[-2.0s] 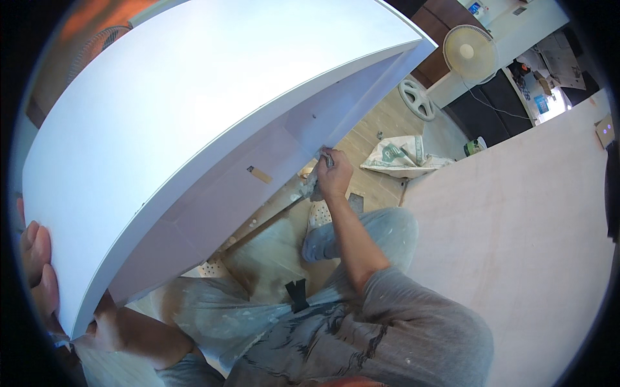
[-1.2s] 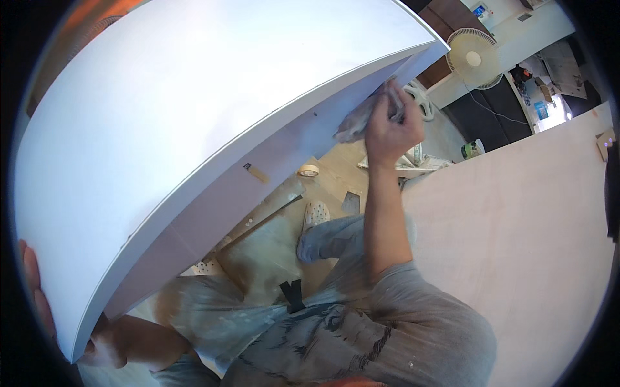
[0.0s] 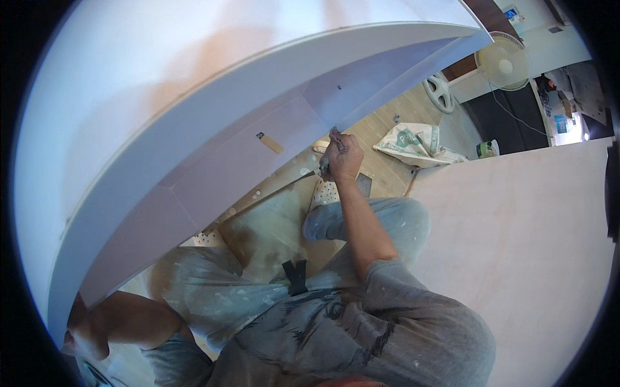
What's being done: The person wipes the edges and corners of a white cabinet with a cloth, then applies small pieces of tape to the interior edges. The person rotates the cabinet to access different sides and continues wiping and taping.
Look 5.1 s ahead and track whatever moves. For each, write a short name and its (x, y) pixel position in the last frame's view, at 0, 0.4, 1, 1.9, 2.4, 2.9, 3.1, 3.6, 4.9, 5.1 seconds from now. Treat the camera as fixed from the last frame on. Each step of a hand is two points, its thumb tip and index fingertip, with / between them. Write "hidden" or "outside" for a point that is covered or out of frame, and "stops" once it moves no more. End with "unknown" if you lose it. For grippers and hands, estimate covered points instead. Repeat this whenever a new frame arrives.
grey wiping cloth: (329, 157) (335, 157) (337, 167) (424, 164) (355, 228) (355, 222) (355, 222) (355, 222) hidden hidden
roll of masking tape: hidden hidden hidden hidden hidden hidden hidden hidden (413, 168) (321, 220)
small blade with tape strip: (269, 142) (269, 142) (269, 142) (269, 142) (269, 142) (269, 142) (269, 142) (269, 142) (251, 222) (249, 235)
right hand: (336, 136)/(338, 131) (344, 136)/(348, 136) (338, 142)/(344, 140) (415, 146)/(407, 132) (345, 214)/(343, 208) (338, 183)/(346, 173) (352, 224)/(361, 219) (352, 234)/(355, 228) (409, 177)/(412, 153) (330, 232)/(320, 221)

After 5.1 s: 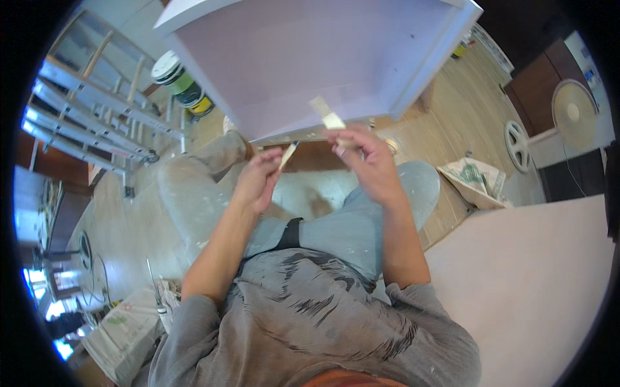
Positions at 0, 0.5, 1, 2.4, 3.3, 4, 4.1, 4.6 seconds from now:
roll of masking tape: (339, 131) (287, 162) (277, 168) (297, 188) (299, 166) (307, 121) (307, 122) (311, 118)
small blade with tape strip: (288, 155) (254, 212) (261, 206) hidden hidden hidden hidden hidden
left hand: (277, 159)/(279, 152) (252, 192)/(256, 183) (265, 169)/(274, 170) (268, 182)/(274, 172) (228, 161)/(232, 162) (279, 124)/(283, 116) (280, 129)/(282, 120) (280, 131)/(280, 123)
right hand: (344, 147)/(338, 132) (294, 183)/(299, 168) (279, 221)/(267, 201) (295, 189)/(297, 185) (304, 174)/(310, 165) (305, 123)/(307, 120) (306, 125)/(308, 122) (310, 122)/(314, 118)

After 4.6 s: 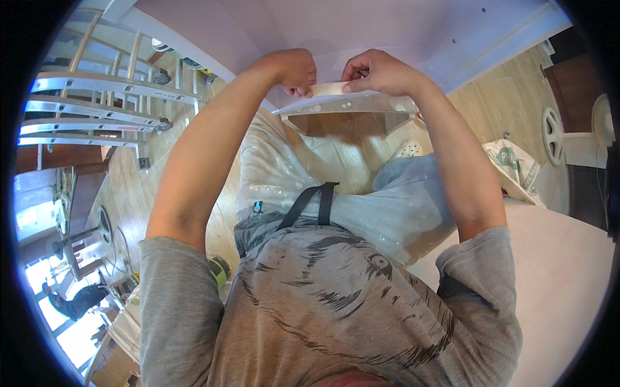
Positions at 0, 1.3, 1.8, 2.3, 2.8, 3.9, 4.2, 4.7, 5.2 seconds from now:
left hand: (309, 99)/(309, 89) (281, 103)/(285, 93) (279, 100)/(288, 88) (282, 100)/(291, 85) (282, 94)/(296, 80) (299, 77)/(302, 79) (298, 79)/(304, 78) (298, 80)/(303, 77) (292, 61)/(290, 60)
right hand: (347, 92)/(351, 86) (345, 85)/(340, 76) (335, 82)/(329, 77) (331, 78)/(326, 73) (329, 77)/(324, 75) (323, 77)/(321, 78) (323, 77)/(322, 78) (322, 78)/(320, 78) (318, 80)/(318, 80)

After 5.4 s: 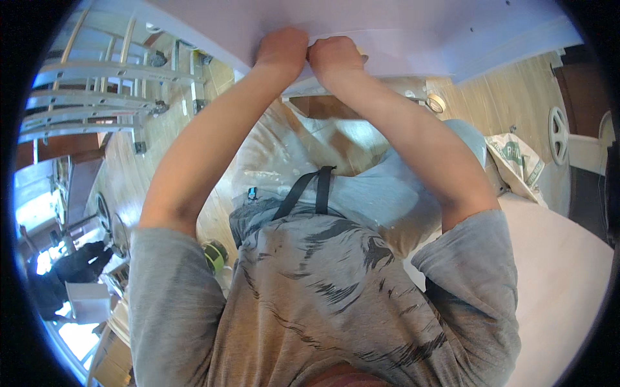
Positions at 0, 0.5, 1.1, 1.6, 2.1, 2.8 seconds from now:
roll of masking tape: (360, 56) (354, 55) (419, 51) hidden hidden hidden
left hand: (297, 48)/(294, 47) (325, 105)/(318, 77) (321, 106)/(319, 70) (322, 112)/(320, 70) (323, 111)/(320, 71) (219, 217)/(218, 214)
right hand: (322, 60)/(320, 61) (315, 65)/(317, 61) (409, 54)/(416, 52) (421, 64)/(421, 59) (421, 54)/(421, 54) (425, 58)/(427, 55)

